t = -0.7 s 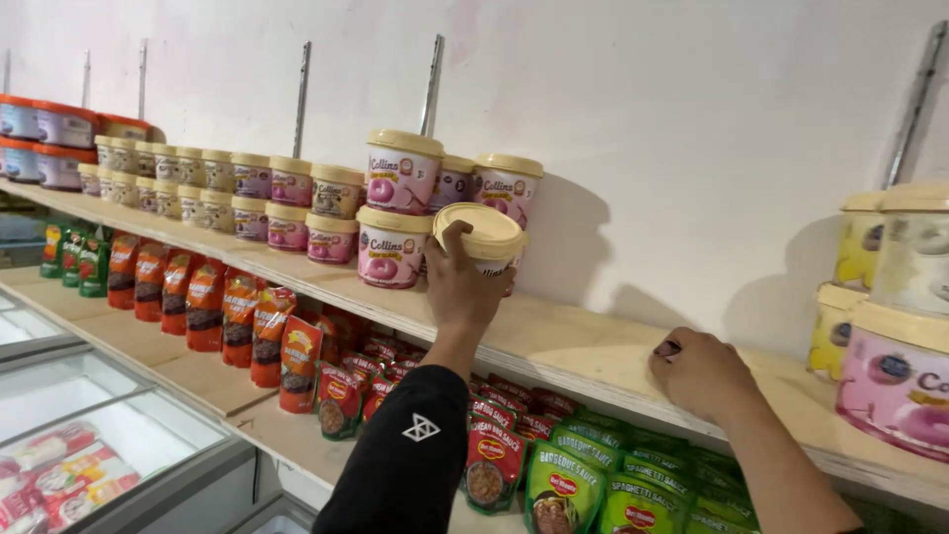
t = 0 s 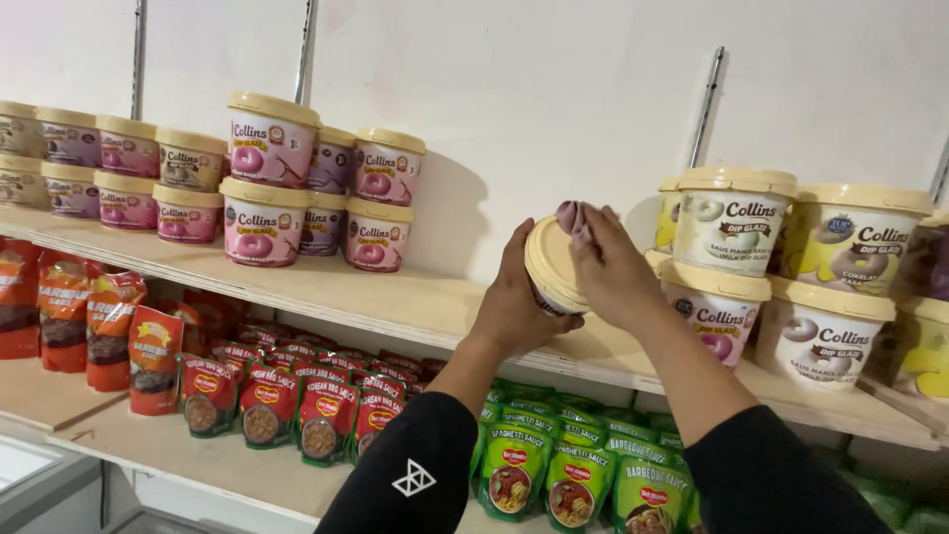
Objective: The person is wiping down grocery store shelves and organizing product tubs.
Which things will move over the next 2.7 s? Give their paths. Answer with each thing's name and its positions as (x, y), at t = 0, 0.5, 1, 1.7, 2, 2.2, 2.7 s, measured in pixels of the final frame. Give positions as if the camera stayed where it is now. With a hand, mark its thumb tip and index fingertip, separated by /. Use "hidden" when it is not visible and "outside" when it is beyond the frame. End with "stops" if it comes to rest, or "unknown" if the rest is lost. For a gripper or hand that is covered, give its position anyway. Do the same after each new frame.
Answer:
white Collins glaze tub with cream lid: (558, 268) (553, 273) (551, 263) (552, 273) (543, 275) (546, 286) (556, 282)
small purple wiping cloth: (577, 220) (638, 253) (633, 272) (596, 220) (592, 242) (606, 274) (608, 279)
left hand: (581, 321)/(524, 216) (577, 312)/(527, 248) (583, 297)/(516, 239) (583, 321)/(528, 249) (572, 307)/(532, 254) (572, 297)/(512, 262) (580, 311)/(521, 268)
right hand: (583, 235)/(577, 209) (638, 251)/(642, 252) (641, 283)/(664, 274) (603, 260)/(580, 232) (614, 272)/(604, 258) (575, 297)/(599, 265) (569, 312)/(567, 288)

